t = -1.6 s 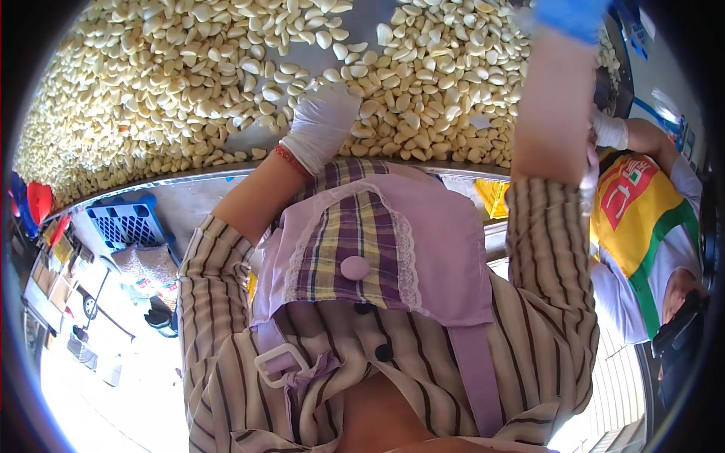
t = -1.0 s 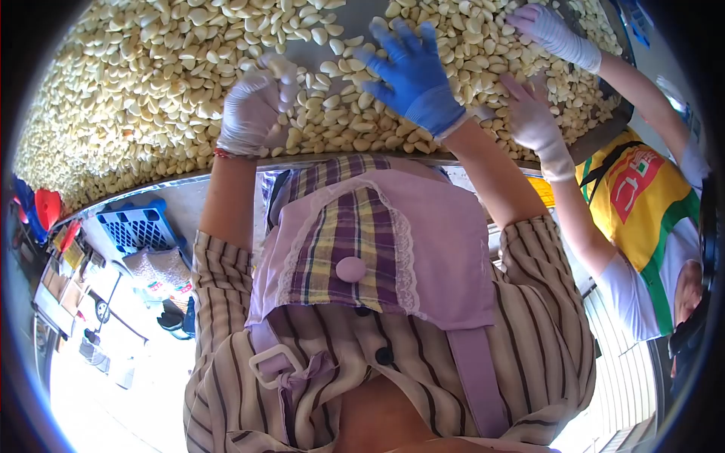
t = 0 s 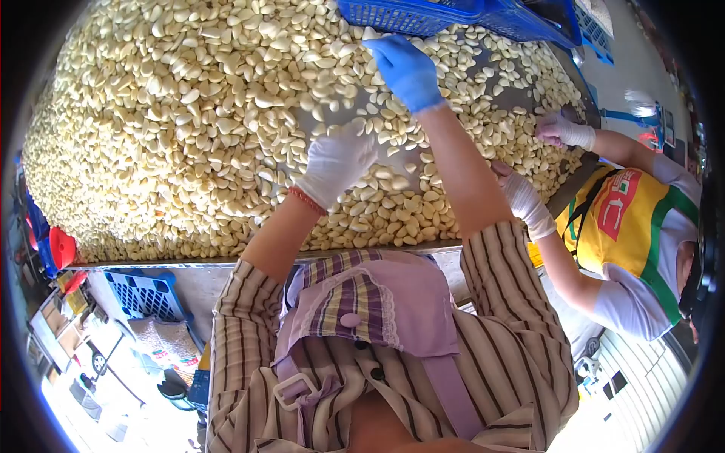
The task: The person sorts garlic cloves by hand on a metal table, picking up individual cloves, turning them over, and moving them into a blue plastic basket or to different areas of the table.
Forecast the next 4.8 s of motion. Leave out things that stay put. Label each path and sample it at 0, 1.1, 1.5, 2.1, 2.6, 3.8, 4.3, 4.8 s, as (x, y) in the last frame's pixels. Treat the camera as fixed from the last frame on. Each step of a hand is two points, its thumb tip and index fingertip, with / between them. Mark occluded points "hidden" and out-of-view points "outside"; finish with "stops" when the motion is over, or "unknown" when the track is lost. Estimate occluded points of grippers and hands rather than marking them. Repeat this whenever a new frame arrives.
peeled garlic clove: hidden (351, 78) (347, 129) hidden hidden hidden hidden hidden
left hand: (373, 148)/(368, 131) (347, 88)/(349, 83) (353, 144)/(349, 147) (231, 271)/(216, 251) (314, 81)/(295, 52) (191, 110)/(204, 101) (227, 107)/(234, 94) outside
right hand: (380, 51)/(376, 44) (390, 74)/(379, 73) (354, 120)/(359, 115) (344, 99)/(350, 88) unknown

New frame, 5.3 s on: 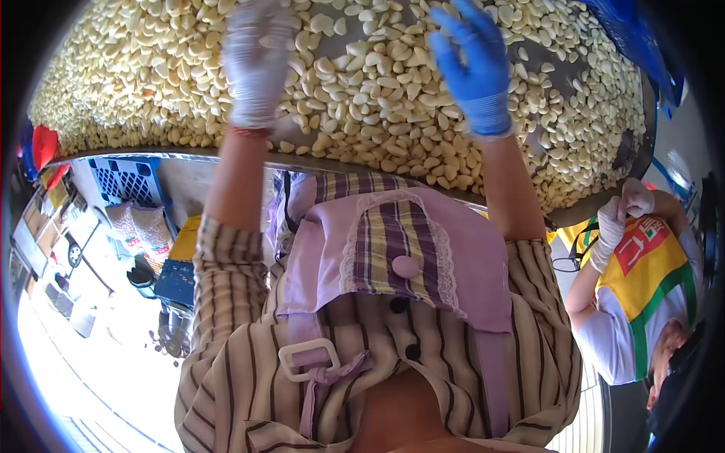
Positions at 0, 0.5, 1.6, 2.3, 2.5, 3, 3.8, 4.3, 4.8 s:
left hand: (281, 15)/outside (300, 90)/(297, 73) (210, 229)/(195, 227) (405, 123)/(414, 92) (318, 110)/(321, 92) (312, 87)/(296, 88) (205, 192)/(211, 181) (232, 133)/(223, 118) (358, 70)/(347, 61)
right hand: (439, 25)/(438, 5) (519, 99)/(535, 80) (427, 86)/(440, 68) (470, 73)/(477, 46) (466, 64)/(479, 41) (402, 53)/(407, 36) (422, 48)/(431, 27) (403, 16)/outside (451, 61)/(457, 45)

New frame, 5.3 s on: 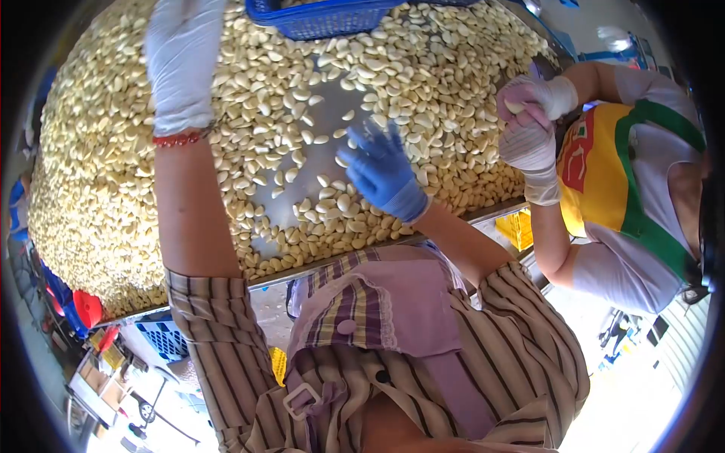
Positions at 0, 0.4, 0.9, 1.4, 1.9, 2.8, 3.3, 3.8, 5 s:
left hand: outside (386, 103)/(371, 92) (376, 96)/(380, 101) (410, 95)/(408, 95) outside (427, 100)/(426, 96) outside (384, 181)/(382, 149) (294, 91)/(285, 93)
right hand: (351, 170)/(344, 155) (422, 113)/(420, 98) (462, 87)/(463, 77) (445, 82)/(443, 74) (460, 80)/(461, 71) (437, 82)/(438, 80) (444, 93)/(448, 78) (413, 92)/(416, 73) (389, 96)/(391, 77)

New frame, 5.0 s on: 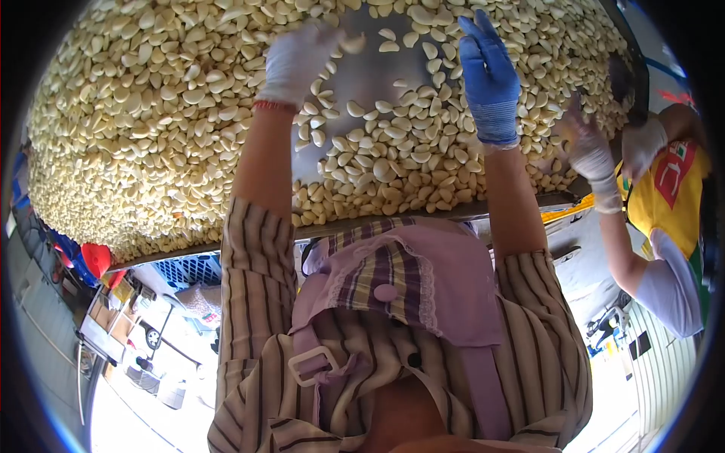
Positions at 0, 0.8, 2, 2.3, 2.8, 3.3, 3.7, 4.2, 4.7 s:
left hand: (333, 19)/(320, 21) (389, 104)/(382, 99) (279, 307)/(272, 305) (243, 296)/(241, 301) (232, 228)/(225, 222) (319, 74)/(283, 46) (285, 137)/(272, 122) (280, 25)/(257, 2) (251, 133)/(244, 114)
right hand: (464, 45)/(468, 22) (446, 90)/(448, 68) (367, 149)/(361, 139) (332, 244)/(317, 227) (468, 116)/(464, 105) (380, 63)/(378, 37) (452, 44)/(452, 23) (443, 18)/outside (438, 23)/outside

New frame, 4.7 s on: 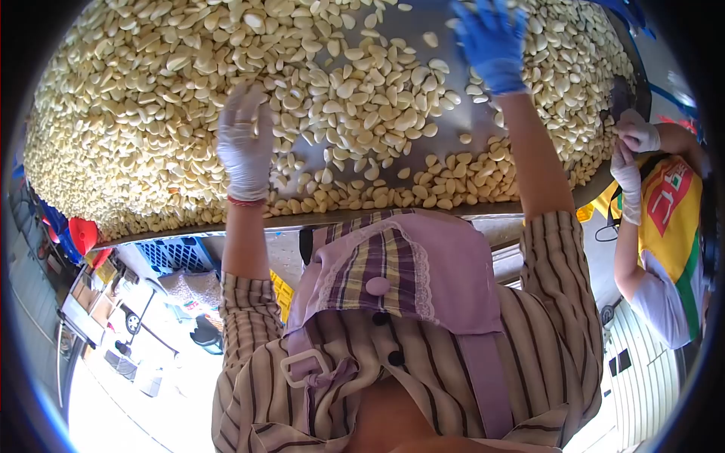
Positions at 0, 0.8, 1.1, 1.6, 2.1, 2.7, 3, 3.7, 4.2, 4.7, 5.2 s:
left hand: (264, 107)/(261, 87) (275, 20)/(272, 11) (200, 83)/(190, 73) (340, 71)/(309, 35) (265, 99)/(262, 91) (374, 108)/(370, 99) (363, 107)/(366, 95) (228, 307)/(216, 308) (263, 117)/(237, 90) (332, 129)/(325, 118) (241, 24)/(233, 18)
right hand: (461, 25)/(463, 2) (436, 69)/(442, 33) (373, 97)/(366, 71) (522, 63)/(525, 46) (426, 5)/outside (457, 85)/(456, 67) (393, 122)/(389, 96) (421, 99)/(428, 73) (446, 93)/(441, 71) (415, 34)/(408, 8) (399, 42)/(388, 23)

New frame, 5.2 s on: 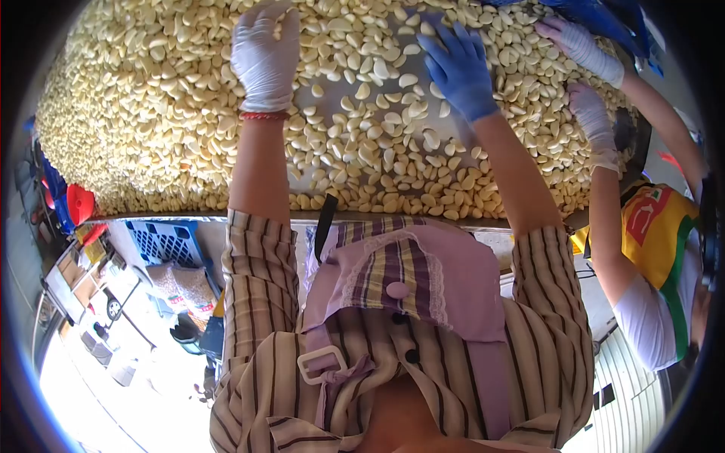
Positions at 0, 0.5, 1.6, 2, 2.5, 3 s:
left hand: (294, 10)/(289, 3) (371, 27)/(371, 17) (397, 55)/(382, 36) outside (440, 129)/(445, 93) (348, 25)/(329, 19)
right hand: (427, 56)/(421, 37) (471, 67)/(477, 45) (463, 45)/(458, 37) unknown

